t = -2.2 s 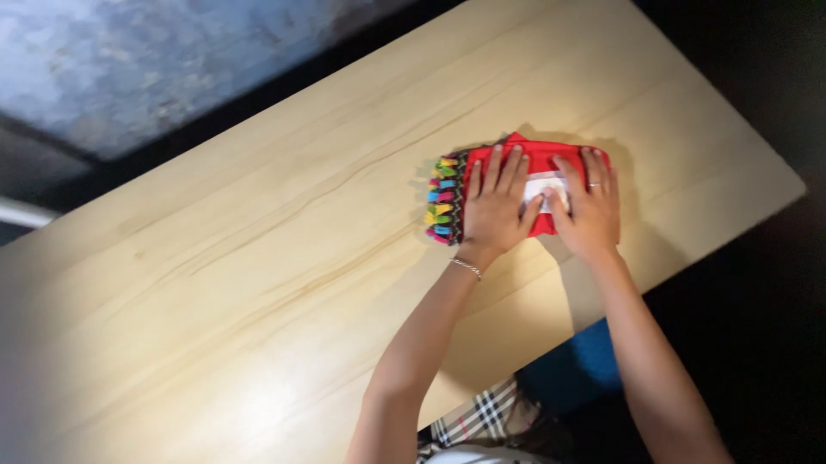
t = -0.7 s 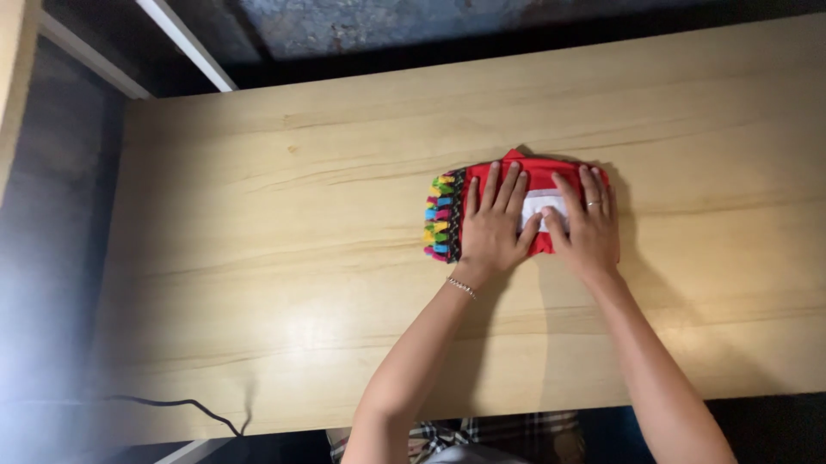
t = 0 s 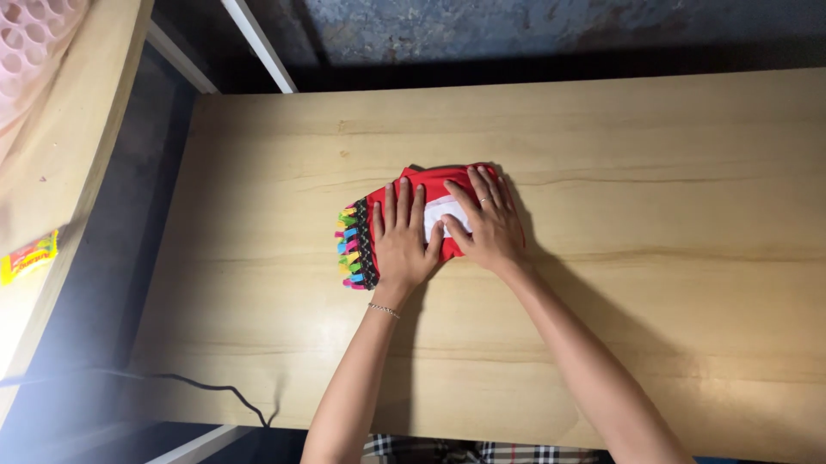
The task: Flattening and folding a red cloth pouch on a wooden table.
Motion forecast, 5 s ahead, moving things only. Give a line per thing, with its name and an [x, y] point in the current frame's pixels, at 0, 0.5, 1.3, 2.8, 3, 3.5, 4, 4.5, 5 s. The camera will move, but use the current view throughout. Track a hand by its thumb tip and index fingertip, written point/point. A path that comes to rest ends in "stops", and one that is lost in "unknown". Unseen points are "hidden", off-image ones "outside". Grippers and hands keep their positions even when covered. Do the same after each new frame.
red cloth pouch with colorful tassels: [435, 222] [513, 214] [492, 245] [482, 203] [480, 193] [497, 248] [508, 206] [514, 212] [528, 243]
left hand: [441, 222]/[417, 184] [524, 217]/[506, 173] [500, 252]/[481, 206] [492, 207]/[473, 167] [491, 196]/[472, 157] [507, 256]/[488, 211] [519, 210]/[499, 170] [524, 216]/[505, 175] [537, 251]/[519, 204]
right hand: [446, 218]/[450, 179] [532, 212]/[542, 175] [506, 246]/[518, 207] [498, 200]/[511, 158] [497, 190]/[510, 149] [514, 248]/[528, 205] [525, 203]/[540, 161] [530, 209]/[546, 168] [545, 243]/[561, 201]

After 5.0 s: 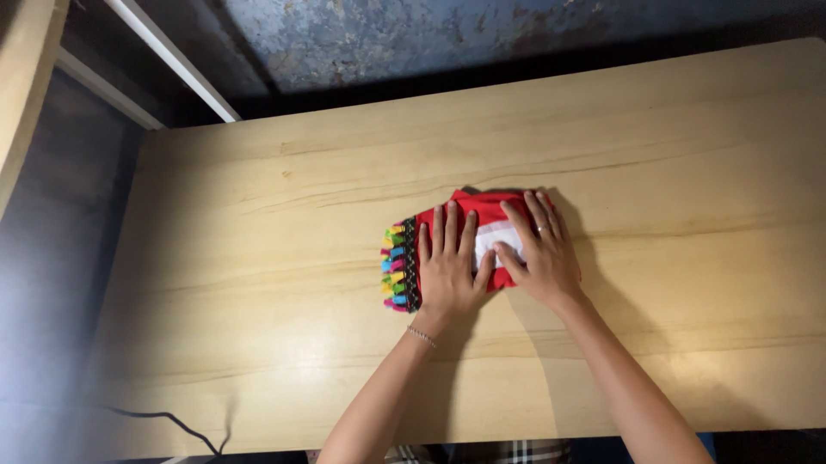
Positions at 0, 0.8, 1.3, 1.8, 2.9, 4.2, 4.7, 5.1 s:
red cloth pouch with colorful tassels: [481, 246] [491, 225] [503, 233] [502, 198] [537, 203] [572, 214] [581, 251] [586, 208]
left hand: [491, 253]/[468, 209] [500, 230]/[479, 190] [513, 240]/[492, 196] [512, 200]/[491, 163] [550, 205]/[528, 166] [585, 216]/[566, 175] [593, 260]/[578, 211] [599, 210]/[579, 169]
right hand: [499, 245]/[509, 203] [507, 222]/[518, 181] [518, 234]/[530, 191] [518, 193]/[530, 153] [556, 201]/[571, 159] [592, 210]/[612, 170] [602, 256]/[620, 215] [607, 205]/[627, 166]

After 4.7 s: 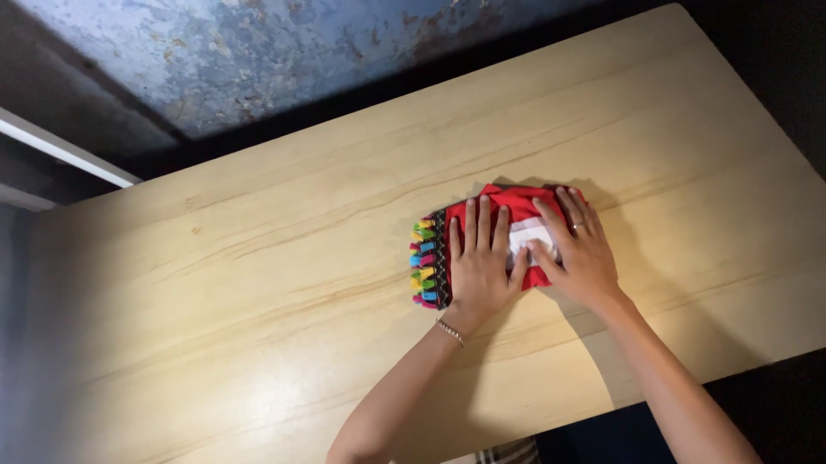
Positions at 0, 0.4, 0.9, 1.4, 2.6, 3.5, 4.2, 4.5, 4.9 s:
red cloth pouch with colorful tassels: [512, 244] [512, 198] [486, 262] [441, 218] [401, 236] [379, 283] [352, 231] [354, 256] [353, 297]
left hand: [525, 250]/[500, 205] [523, 198]/[498, 162] [499, 271]/[476, 225] [451, 222]/[425, 183] [411, 242]/[381, 204] [390, 291]/[359, 253] [359, 230]/[328, 201] [364, 261]/[333, 226] [366, 303]/[333, 267]
right hand: [533, 244]/[540, 201] [530, 192]/[540, 151] [508, 262]/[517, 218] [459, 215]/[463, 173] [420, 233]/[419, 190] [397, 282]/[394, 237] [364, 223]/[360, 183] [371, 251]/[367, 208] [372, 295]/[368, 249]

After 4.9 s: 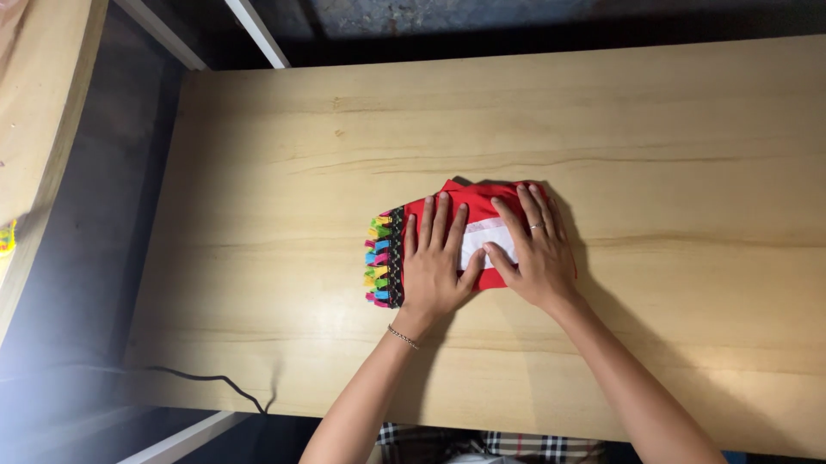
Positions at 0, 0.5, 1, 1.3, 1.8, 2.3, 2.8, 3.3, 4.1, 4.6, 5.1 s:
red cloth pouch with colorful tassels: [470, 240] [456, 185] [449, 216] [443, 234] [431, 184] [427, 227] [416, 226] [404, 200] [428, 212] [462, 208] [495, 224]
left hand: [484, 250]/[461, 204] [463, 191]/[440, 150] [461, 226]/[437, 182] [459, 244]/[437, 200] [440, 191]/[416, 150] [442, 236]/[419, 193] [427, 235]/[403, 194] [413, 207]/[389, 168] [442, 219]/[419, 178] [479, 216]/[460, 172] [513, 235]/[494, 188]
right hand: [487, 245]/[499, 198] [469, 184]/[476, 140] [466, 217]/[475, 172] [463, 238]/[472, 192] [448, 184]/[452, 141] [447, 230]/[455, 183] [434, 231]/[439, 183] [421, 199]/[425, 155] [447, 215]/[455, 170] [488, 212]/[498, 169] [518, 230]/[532, 186]

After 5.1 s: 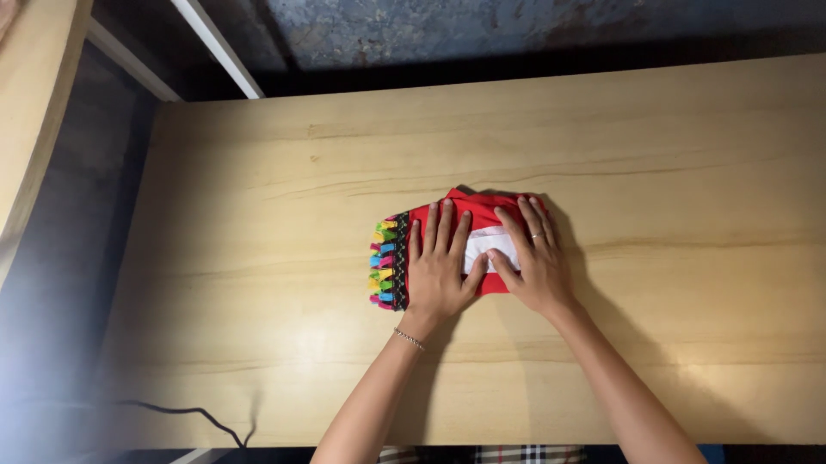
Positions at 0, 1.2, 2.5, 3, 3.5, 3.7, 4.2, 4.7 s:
red cloth pouch with colorful tassels: [469, 246] [511, 237] [565, 241] [578, 202] [585, 247] [587, 255] [603, 209] [603, 249]
left hand: [486, 256]/[465, 212] [528, 247]/[510, 199] [580, 251]/[564, 202] [592, 207]/[575, 164] [599, 260]/[587, 210] [600, 267]/[591, 216] [616, 215]/[600, 171] [615, 259]/[606, 211]
right hand: [491, 251]/[501, 208] [535, 245]/[549, 202] [584, 247]/[603, 205] [598, 201]/[622, 162] [605, 254]/[631, 215] [607, 262]/[632, 222] [622, 212]/[649, 171] [624, 256]/[652, 217]

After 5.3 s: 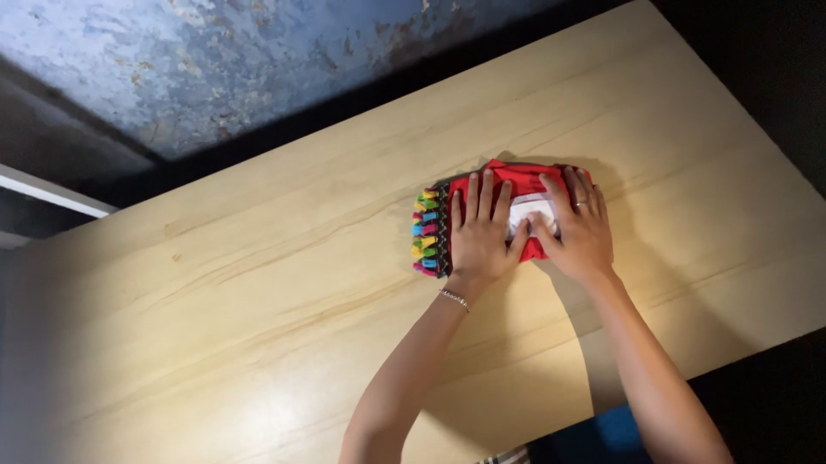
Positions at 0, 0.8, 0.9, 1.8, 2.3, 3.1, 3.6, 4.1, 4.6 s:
red cloth pouch with colorful tassels: [512, 217] [523, 256] [522, 257] [459, 216] [450, 250] [417, 198] [375, 237] [415, 232] [388, 208]
left hand: [526, 223]/[504, 180] [538, 269]/[523, 222] [537, 268]/[523, 220] [470, 221]/[444, 182] [467, 257]/[439, 214] [426, 198]/[398, 165] [385, 240]/[353, 208] [430, 233]/[399, 198] [394, 206]/[363, 178]
right hand: [532, 218]/[546, 177] [547, 263]/[566, 222] [546, 265]/[565, 225] [477, 212]/[483, 170] [475, 251]/[478, 207] [434, 189]/[434, 149] [392, 231]/[388, 190] [439, 227]/[437, 185] [404, 197]/[400, 157]

